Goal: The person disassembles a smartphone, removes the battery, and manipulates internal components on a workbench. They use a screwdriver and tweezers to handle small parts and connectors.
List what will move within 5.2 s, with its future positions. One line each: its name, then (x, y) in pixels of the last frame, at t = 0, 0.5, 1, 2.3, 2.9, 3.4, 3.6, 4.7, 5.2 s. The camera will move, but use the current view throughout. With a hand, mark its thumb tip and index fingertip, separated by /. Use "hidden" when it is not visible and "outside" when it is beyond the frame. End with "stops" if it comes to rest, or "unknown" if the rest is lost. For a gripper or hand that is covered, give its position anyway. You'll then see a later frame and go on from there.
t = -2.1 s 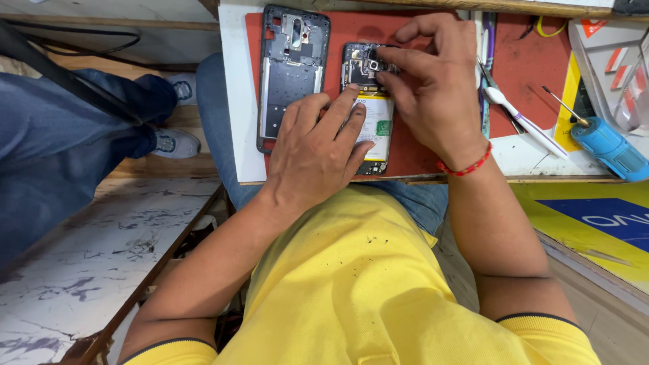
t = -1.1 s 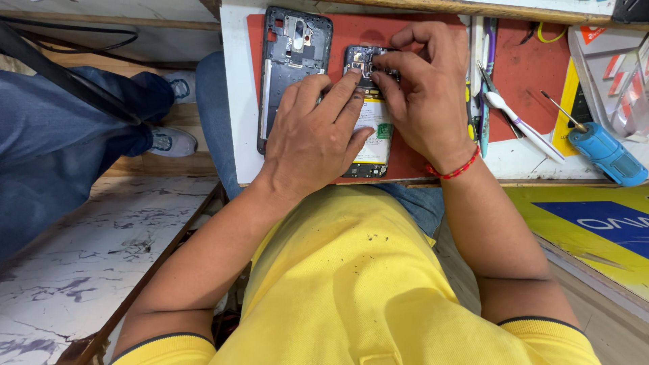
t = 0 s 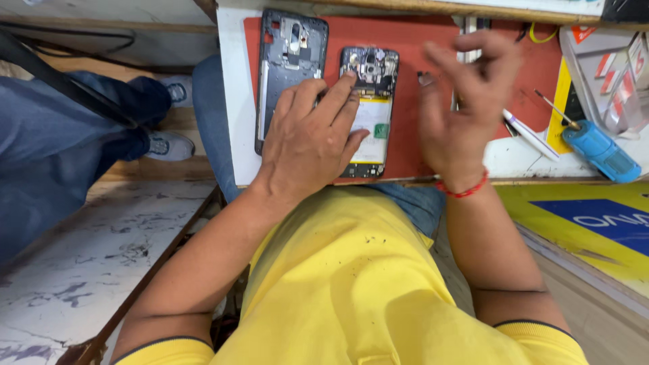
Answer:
tiny black camera module with flex connector: hidden (431, 71) (431, 70) (393, 59) (382, 61) (370, 73) (374, 68) (380, 54) (369, 67)
left hand: (362, 134)/(354, 95) (365, 131)/(357, 96) (365, 131)/(356, 97) (361, 137)/(355, 100) (359, 136)/(351, 103) (357, 136)/(352, 102) (357, 136)/(351, 104) (367, 111)/(363, 77) (365, 113)/(361, 77)
right hand: (425, 81)/(418, 55) (446, 79)/(443, 71) (440, 82)/(435, 69) (408, 68)/(406, 61) (397, 69)/(394, 62) (386, 77)/(383, 71) (387, 73)/(387, 68) (392, 61)/(395, 56) (379, 70)/(386, 61)

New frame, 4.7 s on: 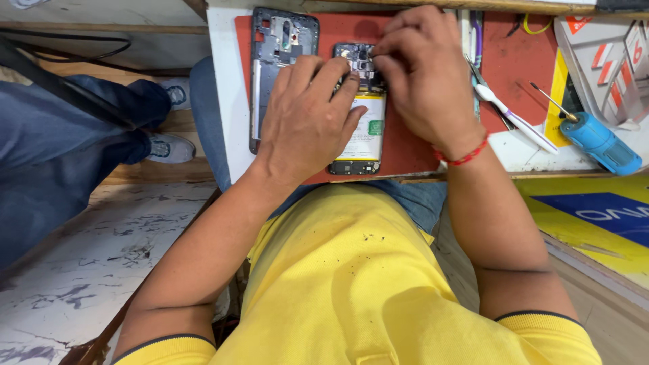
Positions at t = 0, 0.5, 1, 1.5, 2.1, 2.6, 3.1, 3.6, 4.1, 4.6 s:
tiny black camera module with flex connector: (372, 56) (362, 68) (383, 79) hidden hidden hidden hidden hidden hidden hidden
left hand: (361, 112)/(356, 79) (360, 114)/(354, 78) (361, 113)/(357, 80) (361, 98)/(356, 52) (358, 100)/(353, 50) (357, 100)/(344, 53) (354, 102)/(336, 51) (350, 102)/(334, 51) (356, 100)/(343, 49) (363, 98)/(359, 50)
right hand: (385, 62)/(387, 57) (372, 71)/(378, 62) (393, 81)/(398, 73) (418, 98)/(424, 83) (408, 142)/(406, 126) (399, 142)/(400, 123) (400, 143)/(401, 122) (398, 144)/(400, 124) (401, 147)/(400, 124) (397, 180)/(392, 165)

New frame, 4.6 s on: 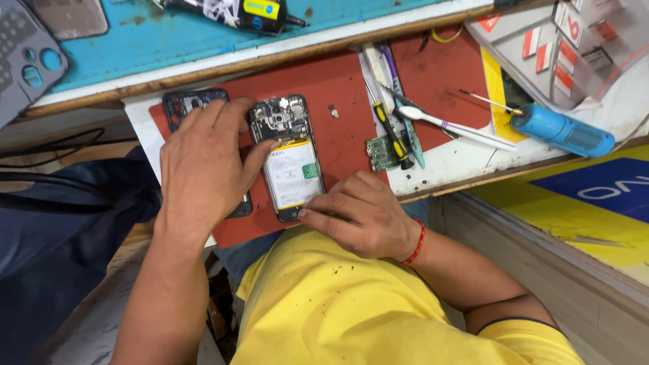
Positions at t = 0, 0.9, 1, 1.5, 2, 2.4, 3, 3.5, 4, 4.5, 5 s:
tiny black camera module with flex connector: hidden (310, 243) (321, 224) (344, 198) (344, 198) (343, 197) (342, 191) (316, 156) (289, 119) (282, 114) (290, 119)
left hand: (272, 148)/(252, 108) (207, 148)/(200, 137) (203, 160)/(194, 152) (237, 182)/(231, 178) (251, 185)/(254, 179) (283, 148)/(283, 145) (316, 108)/(317, 96) (291, 165)/(279, 140) stops
right hand: (322, 221)/(307, 210) (319, 246)/(317, 243) (327, 228)/(327, 229) (347, 195)/(351, 199) (345, 194)/(349, 199) (343, 193)/(347, 198) (346, 192)/(347, 194) (343, 144)/(334, 143) (299, 117)/(300, 93) (293, 116)/(297, 102) (301, 117)/(305, 97)

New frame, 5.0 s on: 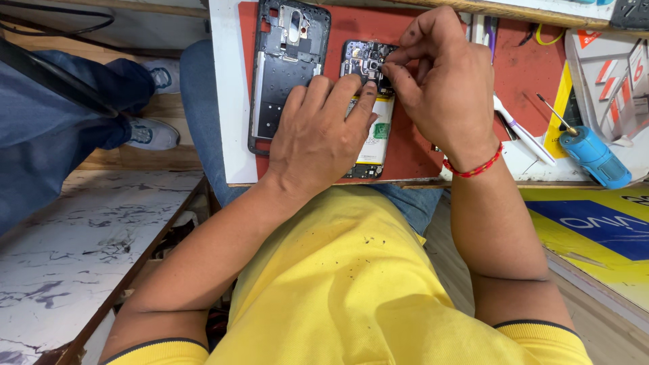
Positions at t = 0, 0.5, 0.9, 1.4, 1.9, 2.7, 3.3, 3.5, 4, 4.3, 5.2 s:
tiny black camera module with flex connector: (383, 64) (386, 62) (390, 67) (388, 67) (388, 63) (387, 65) (385, 63) (386, 62) (372, 72) (375, 70) hidden
left hand: (372, 116)/(369, 84) (369, 115)/(368, 84) (369, 116)/(379, 61) (373, 115)/(381, 58) (374, 117)/(380, 54) (370, 121)/(367, 69) (370, 120)/(365, 76) (369, 119)/(365, 77) (370, 120)/(363, 77) (369, 119)/(366, 73) (369, 117)/(370, 71)
right hand: (392, 66)/(416, 43) (395, 66)/(418, 51) (410, 84)/(403, 74) (407, 94)/(394, 76) (406, 92)/(390, 69) (409, 89)/(398, 71) (395, 70)/(399, 64) (394, 70)/(400, 66) (381, 76)/(387, 75) (384, 76)/(386, 73) (386, 96)/(379, 81)

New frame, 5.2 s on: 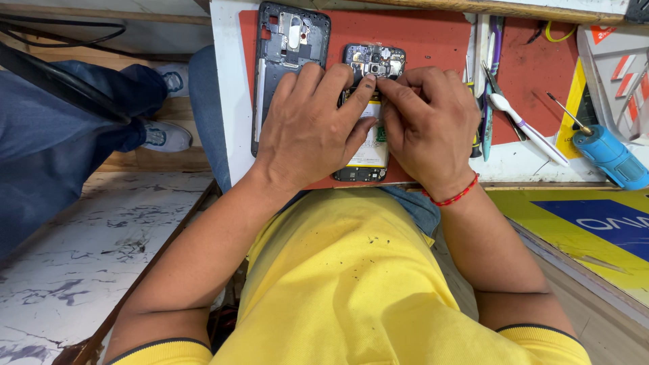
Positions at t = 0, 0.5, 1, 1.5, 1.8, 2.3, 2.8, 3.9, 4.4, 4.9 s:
right hand: (388, 100)/(381, 86) (400, 94)/(381, 84) (438, 95)/(432, 88) (416, 108)/(407, 89) (396, 110)/(386, 81) (403, 107)/(395, 82) (395, 104)/(385, 82) (415, 94)/(401, 87) (402, 96)/(390, 81) (405, 98)/(394, 84)

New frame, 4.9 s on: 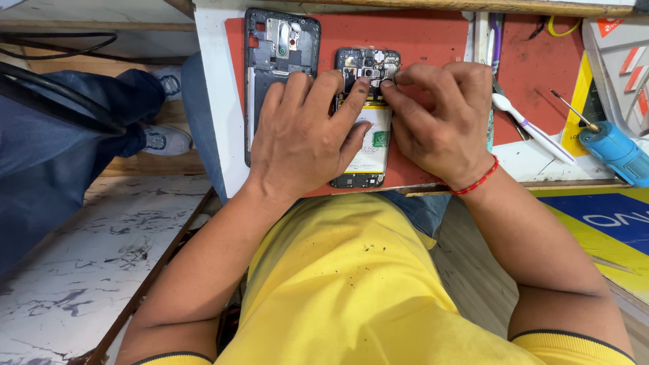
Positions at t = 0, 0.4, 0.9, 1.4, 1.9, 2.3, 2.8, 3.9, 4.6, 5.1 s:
tiny black camera module with flex connector: hidden hidden hidden hidden hidden hidden hidden (369, 85) (384, 77) (380, 74)
right hand: (398, 100)/(384, 86) (395, 109)/(377, 92) (398, 106)/(375, 91) (406, 97)/(385, 90) (409, 97)/(392, 87) (404, 103)/(384, 89) (396, 103)/(378, 89) (381, 92)/(379, 84) (393, 85)/(396, 81) (398, 83)/(398, 75)

